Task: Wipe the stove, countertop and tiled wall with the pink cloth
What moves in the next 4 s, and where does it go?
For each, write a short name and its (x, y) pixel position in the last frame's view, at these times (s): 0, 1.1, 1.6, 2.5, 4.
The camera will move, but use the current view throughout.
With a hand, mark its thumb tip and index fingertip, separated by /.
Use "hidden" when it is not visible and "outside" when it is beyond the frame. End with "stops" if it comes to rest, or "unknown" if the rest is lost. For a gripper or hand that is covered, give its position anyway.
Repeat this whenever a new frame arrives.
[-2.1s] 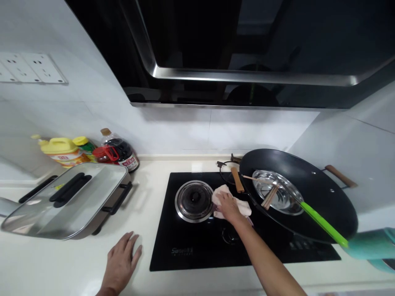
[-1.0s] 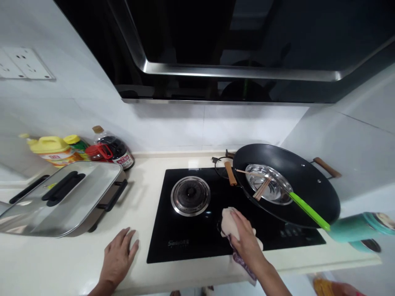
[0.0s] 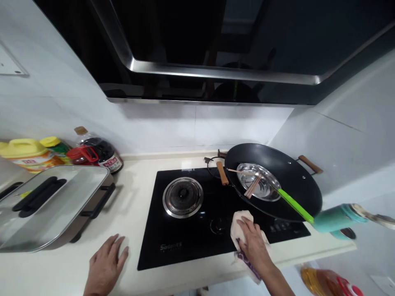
pink cloth with purple stripe: (245, 238) (245, 220) (224, 198) (223, 197) (246, 217)
right hand: (244, 240)/(236, 221) (238, 210)/(233, 201) (223, 200)/(215, 192) (219, 203)/(216, 192) (247, 216)/(242, 203)

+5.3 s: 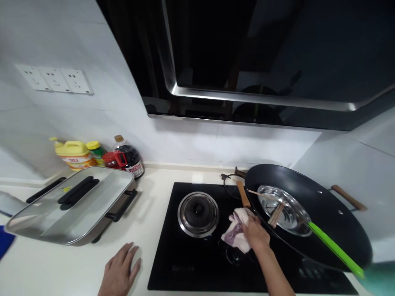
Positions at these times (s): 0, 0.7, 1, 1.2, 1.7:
pink cloth with purple stripe: (239, 230) (203, 192) (175, 196) (159, 234) (184, 199)
right hand: (245, 223)/(247, 218) (202, 190)/(200, 185) (171, 199)/(169, 194) (156, 240)/(152, 238) (181, 194)/(176, 192)

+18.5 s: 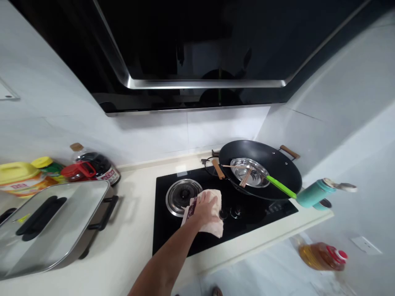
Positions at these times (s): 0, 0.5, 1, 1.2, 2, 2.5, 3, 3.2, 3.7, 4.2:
pink cloth with purple stripe: (205, 212) (204, 247) (197, 252) (209, 250) (258, 212) (252, 224) (248, 246) (259, 227) (257, 222) (223, 227)
left hand: (218, 221)/(217, 199) (220, 251)/(214, 227) (182, 265)/(177, 243) (155, 259)/(150, 246) (142, 263)/(136, 257) stops

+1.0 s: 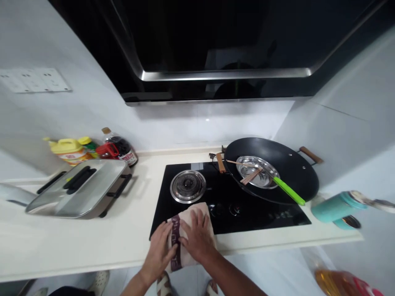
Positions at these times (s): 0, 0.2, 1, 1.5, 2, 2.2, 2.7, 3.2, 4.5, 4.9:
pink cloth with purple stripe: (190, 235) (202, 236) (261, 214) (250, 223) (241, 244) (258, 229) (257, 224) (218, 219) (228, 211) (226, 228)
left hand: (174, 242)/(173, 222) (153, 230)/(151, 219) (143, 230)/(141, 226) stops
right hand: (180, 239)/(182, 221) (195, 244)/(194, 230) (258, 204)/(259, 201) (250, 213)/(249, 206) (243, 235)/(239, 227) (258, 218)/(258, 211) (247, 214)/(247, 208) (219, 216)/(216, 205) (227, 207)/(224, 197) (229, 234)/(228, 218)

